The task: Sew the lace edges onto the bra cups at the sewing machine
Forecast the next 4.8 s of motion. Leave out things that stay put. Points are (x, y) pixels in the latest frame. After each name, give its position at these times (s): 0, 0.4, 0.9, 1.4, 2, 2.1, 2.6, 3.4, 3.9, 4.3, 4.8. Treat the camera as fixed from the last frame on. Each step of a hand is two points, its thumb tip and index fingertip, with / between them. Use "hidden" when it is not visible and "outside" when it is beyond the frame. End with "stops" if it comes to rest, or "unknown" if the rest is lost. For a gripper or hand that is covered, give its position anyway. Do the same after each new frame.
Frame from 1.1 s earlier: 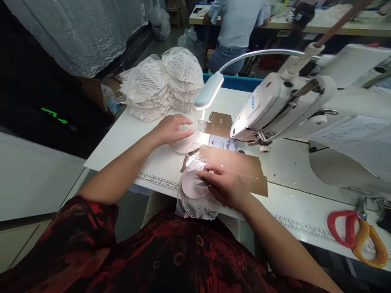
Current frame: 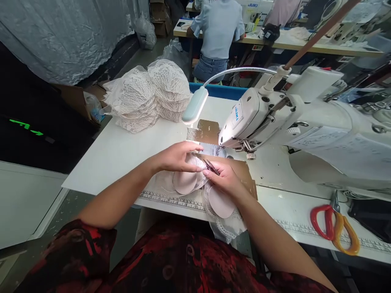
lace bra piece with two pink cups: (203, 187) (205, 192) (206, 193) (206, 194) (204, 191) (204, 191) (206, 191) (206, 191) (205, 194) (206, 196) (207, 192)
left hand: (199, 170)/(203, 153) (205, 169)/(202, 171) (207, 171)/(200, 174) (207, 172)/(199, 175) (189, 170)/(190, 167) (192, 168)/(192, 165) (204, 168)/(200, 169) (205, 168)/(198, 171) (207, 174)/(191, 174) (203, 157)/(202, 169) (192, 140)/(195, 153)
right hand: (203, 170)/(204, 175) (213, 162)/(206, 167) (207, 168)/(203, 169) (208, 169)/(205, 171) (206, 170)/(208, 178) (205, 167)/(204, 173) (207, 164)/(203, 160) (206, 166)/(203, 166) (203, 168)/(202, 169) (202, 169)/(201, 166) (207, 169)/(204, 167)

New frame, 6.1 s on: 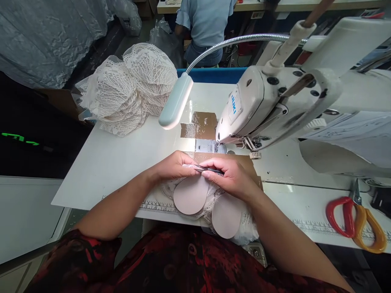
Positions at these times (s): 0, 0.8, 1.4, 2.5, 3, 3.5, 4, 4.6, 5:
lace bra piece with two pink cups: (208, 203) (211, 206) (91, 92) (126, 88) hidden hidden hidden hidden hidden
stack of white lace bra pieces: (129, 89) (129, 89) (129, 89) (127, 104) (134, 128) (165, 188) (154, 236) (168, 211) (166, 221)
small metal thread snips: (208, 169) (244, 194) (138, 107) (141, 61) (148, 81) (167, 120) (162, 146) (155, 187) (155, 190)
left hand: (200, 173)/(199, 176) (190, 191)/(188, 186) (59, 86)/(63, 78) (93, 78)/(117, 93) (103, 114)/(127, 119) (136, 198)/(152, 176) (146, 217)/(148, 174) (167, 257)/(170, 249) (153, 255)/(157, 241)
right hand: (203, 172)/(197, 168) (234, 192)/(241, 197) (130, 109)/(125, 100) (139, 61)/(139, 67) (145, 88)/(150, 95) (161, 124)/(169, 130) (143, 227)/(131, 210) (147, 195)/(146, 186) (146, 197)/(149, 191)

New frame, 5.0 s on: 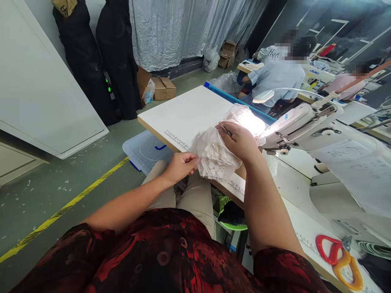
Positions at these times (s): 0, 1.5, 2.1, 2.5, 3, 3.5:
stack of white lace bra pieces: (224, 146) (221, 145) (221, 144) (226, 138) stops
small metal thread snips: (225, 130) (230, 130) (232, 127) (210, 160) stops
right hand: (220, 129)/(215, 132) (226, 129)/(216, 125) (229, 127)/(220, 121) (220, 165)/(206, 157) (211, 165)/(203, 160) (210, 164)/(203, 160)

